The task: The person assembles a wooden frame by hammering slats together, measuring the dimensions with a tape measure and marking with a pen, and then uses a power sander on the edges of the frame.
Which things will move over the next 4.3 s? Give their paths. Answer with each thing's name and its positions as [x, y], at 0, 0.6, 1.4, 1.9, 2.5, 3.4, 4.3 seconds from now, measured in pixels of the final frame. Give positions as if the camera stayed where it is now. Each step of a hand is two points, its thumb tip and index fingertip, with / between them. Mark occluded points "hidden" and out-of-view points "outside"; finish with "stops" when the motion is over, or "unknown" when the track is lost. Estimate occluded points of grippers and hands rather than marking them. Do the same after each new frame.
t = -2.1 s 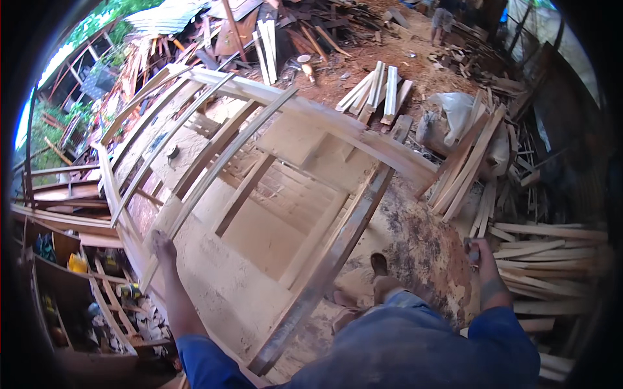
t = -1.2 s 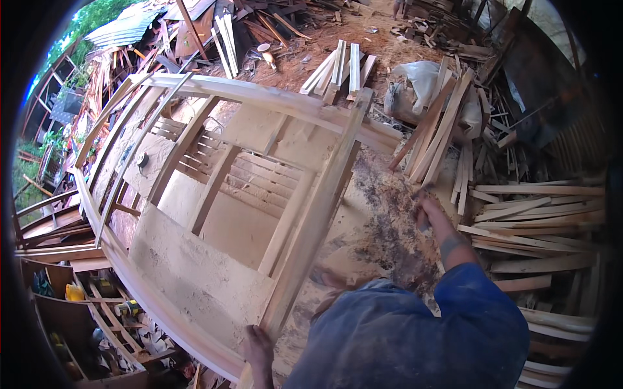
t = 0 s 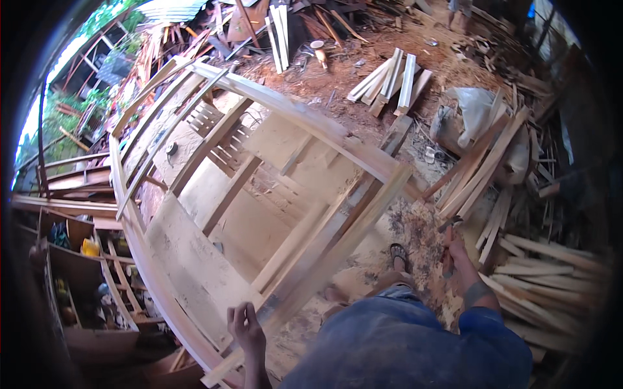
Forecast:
long pale wooden slat: [329, 263] [337, 256] [332, 258] [328, 262] [324, 263] [318, 262] [316, 263]
claw hammer with wooden handle: [449, 245] [465, 192] [466, 169] [457, 148] [478, 87] [445, 146] [433, 157]
left hand: [251, 307]/[250, 307] [380, 184]/[378, 185] [394, 168]/[390, 165] [393, 173]/[392, 166] [375, 173]/[366, 179] [373, 178]/[371, 195] [372, 180]/[369, 192]
right hand: [443, 243]/[443, 246] [468, 206]/[467, 203] [475, 191]/[473, 188] [473, 168]/[474, 167] [488, 130]/[486, 127] [463, 163]/[464, 157] [456, 170]/[455, 165]

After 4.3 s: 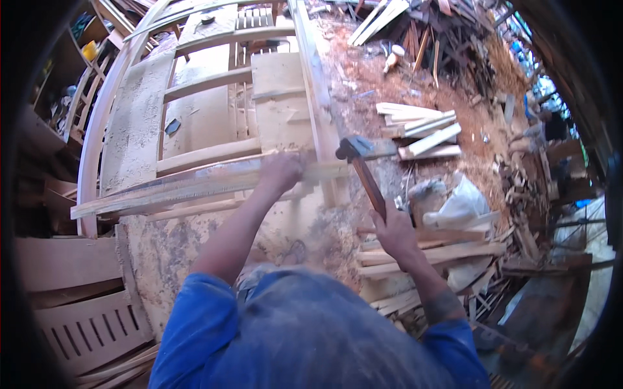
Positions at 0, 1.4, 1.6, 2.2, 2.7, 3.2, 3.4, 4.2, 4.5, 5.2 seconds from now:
long pale wooden slat: [206, 186] [156, 200] stops
claw hammer with wooden handle: [370, 185] [376, 211] [377, 207] [132, 127] [138, 140] [125, 140] stops
orange and black tape measure: [207, 19] [207, 19] [207, 19] [207, 19] [207, 19] [207, 19] [207, 19] [207, 19] [225, 39] outside
left hand: [306, 160]/[296, 169] [225, 266]/[224, 260] [172, 307]/[171, 309] [117, 303]/[122, 307] [96, 291]/[99, 295] [71, 185]/[73, 188] [79, 173]/[81, 176] [100, 93]/[100, 97] [109, 44]/[110, 46] outside
right hand: [381, 217]/[386, 214] [368, 221]/[377, 218] [367, 218]/[378, 214] [134, 140]/[141, 133] [139, 154]/[146, 151] [123, 130]/[128, 135] [128, 107]/[131, 111] [177, 17]/[182, 20] [223, 35]/[234, 31] outside

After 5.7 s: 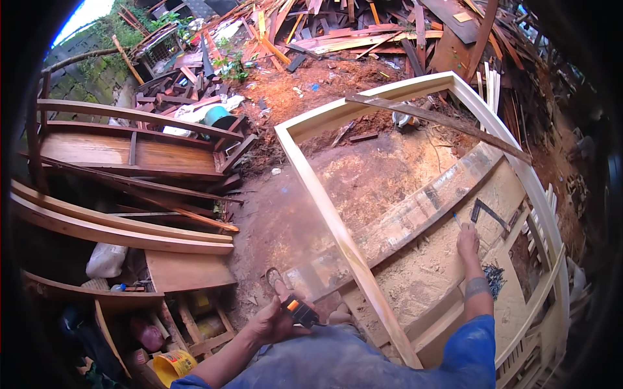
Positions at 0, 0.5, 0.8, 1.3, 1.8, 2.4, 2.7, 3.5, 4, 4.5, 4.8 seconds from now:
orange and black tape measure: [301, 311] [214, 253] [237, 247] [175, 217] [195, 196] [222, 170] [220, 164] [234, 160] [245, 157] stops
blue and white pen: [458, 220] [459, 227] [257, 234] [478, 170] [496, 180] [460, 151] [441, 108] [431, 104] [436, 101] [434, 109] [435, 107]
left hand: [272, 295]/[304, 297] [211, 249]/[231, 241] [238, 251]/[246, 244] [184, 221]/[187, 218] [174, 182]/[175, 183] [222, 169]/[216, 174] [221, 165]/[215, 170] [241, 161]/[238, 167] [252, 157]/[248, 163] stops
right hand: [463, 232]/[464, 229] [450, 244]/[455, 245] [239, 243]/[251, 249] [464, 166]/[466, 170] [493, 170]/[488, 180] [453, 145]/[451, 154] [432, 105]/[431, 113] [425, 106]/[426, 110] [431, 102]/[431, 107] [434, 98]/[432, 101] [435, 96]/[432, 98]

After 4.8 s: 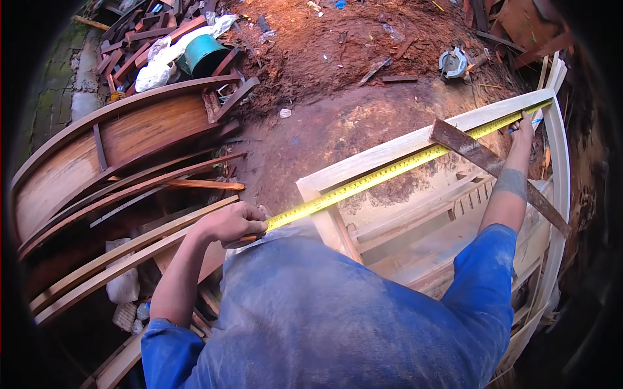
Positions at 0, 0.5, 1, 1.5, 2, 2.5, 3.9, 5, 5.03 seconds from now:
orange and black tape measure: [248, 235] [246, 237] [244, 238] [245, 237] [182, 247] [156, 264] outside outside outside
blue and white pen: [517, 124] [516, 126] [516, 125] [536, 187] [543, 267] outside outside [466, 354] [460, 353]
left hand: [265, 227]/[259, 231] [264, 231]/[259, 233] [266, 227]/[261, 232] [264, 228]/[258, 233] [192, 249]/[193, 243] [163, 266]/[164, 259] outside outside outside
right hand: [522, 108]/[517, 108] [522, 109]/[516, 108] [522, 108]/[515, 106] [530, 120]/[524, 123] [541, 252]/[533, 247] [427, 385]/[422, 383] outside [487, 351]/[482, 346] [482, 350]/[475, 347]

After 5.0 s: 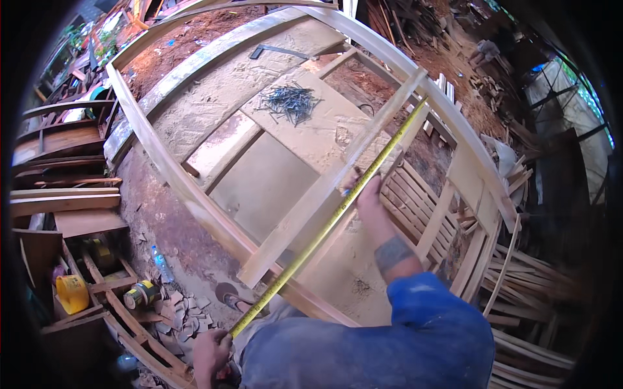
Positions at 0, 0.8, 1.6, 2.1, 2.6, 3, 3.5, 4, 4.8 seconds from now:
orange and black tape measure: [222, 343] [221, 352] [211, 368] [210, 351] [208, 354] [203, 357] [218, 325] [223, 315] [219, 308]
blue and white pen: [350, 191] [378, 157] [302, 121] [404, 125] [390, 143] [397, 132] [406, 112] [416, 108] [379, 136]
left hand: [230, 339]/[227, 338] [226, 346]/[225, 346] [212, 360]/[211, 356] [214, 347]/[212, 345] [212, 348]/[211, 347] [208, 352]/[204, 346] [224, 319]/[222, 322] [228, 311]/[226, 314] [223, 303]/[221, 304]
right hand: [379, 158]/[361, 161] [374, 149]/[365, 157] [306, 135]/[318, 125] [393, 127]/[385, 132] [381, 143]/[374, 145] [387, 124]/[380, 127] [395, 112]/[393, 114] [399, 108]/[398, 113] [370, 126]/[356, 120]

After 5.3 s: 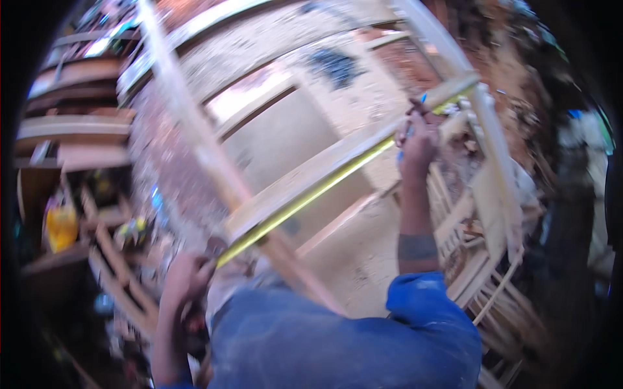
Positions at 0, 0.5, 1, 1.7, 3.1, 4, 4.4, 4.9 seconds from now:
blue and white pen: [413, 124] [414, 130] [417, 129] [464, 143] [290, 193] [290, 201] stops
right hand: [418, 114]/[411, 101] [429, 109]/[420, 114] [430, 108]/[422, 112] [448, 133]/[445, 120] [260, 202]/[277, 201] [255, 211]/[274, 210] stops

